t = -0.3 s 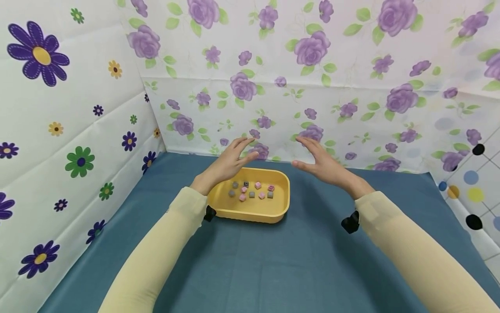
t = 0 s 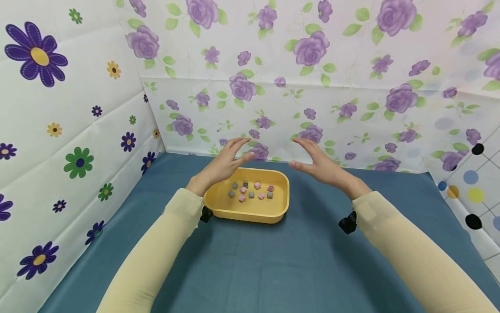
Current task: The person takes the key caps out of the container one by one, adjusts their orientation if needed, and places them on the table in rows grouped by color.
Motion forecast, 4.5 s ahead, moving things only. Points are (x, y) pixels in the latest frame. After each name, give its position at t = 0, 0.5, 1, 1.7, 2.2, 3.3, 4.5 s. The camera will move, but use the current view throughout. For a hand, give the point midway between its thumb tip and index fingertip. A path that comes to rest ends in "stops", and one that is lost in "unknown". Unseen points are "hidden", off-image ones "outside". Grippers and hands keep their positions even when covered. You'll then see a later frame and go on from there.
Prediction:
left hand: (249, 146) (243, 146) (235, 149) (225, 157) (219, 161) (211, 169) (212, 178)
right hand: (288, 150) (288, 150) (286, 151) (282, 155) (283, 153) (278, 154) (275, 156)

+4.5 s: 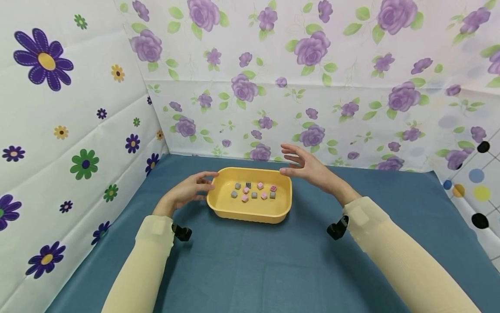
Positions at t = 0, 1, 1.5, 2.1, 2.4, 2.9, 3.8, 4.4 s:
right hand: (277, 156) (267, 164) (264, 167) (262, 169) (261, 170) (256, 172) (250, 177) (246, 181)

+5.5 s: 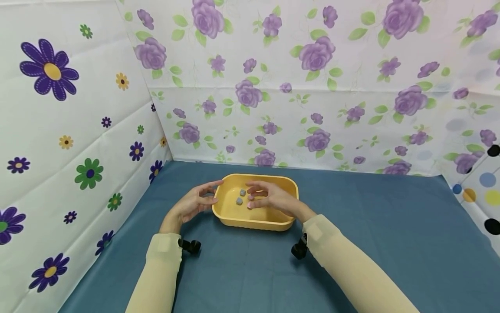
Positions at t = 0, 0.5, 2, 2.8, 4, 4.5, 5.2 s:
pink key cap: (250, 206) (250, 206) (250, 208) hidden (250, 197) (254, 195) (257, 191)
right hand: (244, 192) (243, 199) (241, 206) (242, 208) (243, 196) (248, 193) (249, 189)

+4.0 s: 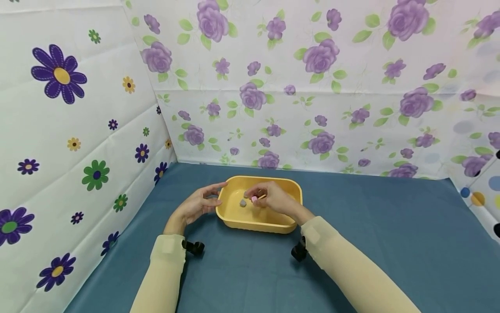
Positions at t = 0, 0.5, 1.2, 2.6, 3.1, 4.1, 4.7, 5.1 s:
pink key cap: (254, 199) (258, 197) (261, 193) (302, 179) (315, 179) (325, 190) (325, 197) (325, 200)
right hand: (247, 198) (252, 195) (253, 191) (293, 177) (305, 177) (317, 186) (317, 194) (317, 195)

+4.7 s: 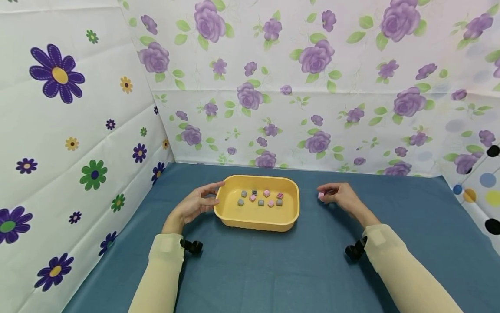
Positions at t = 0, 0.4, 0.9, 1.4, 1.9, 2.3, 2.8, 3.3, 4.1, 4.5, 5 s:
right hand: (314, 192) (314, 194) (314, 196) (316, 196) (317, 184) (308, 177) (294, 175) (281, 178) (267, 180) (258, 180) (250, 183)

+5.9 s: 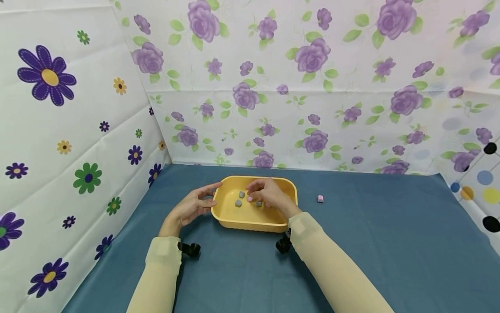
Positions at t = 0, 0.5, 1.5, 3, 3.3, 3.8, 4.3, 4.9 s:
pink key cap: (250, 199) (250, 201) (248, 205) (250, 191) (253, 185) (257, 181) (265, 177) (287, 178)
right hand: (245, 191) (246, 193) (242, 201) (244, 187) (247, 182) (251, 179) (258, 175) (279, 176)

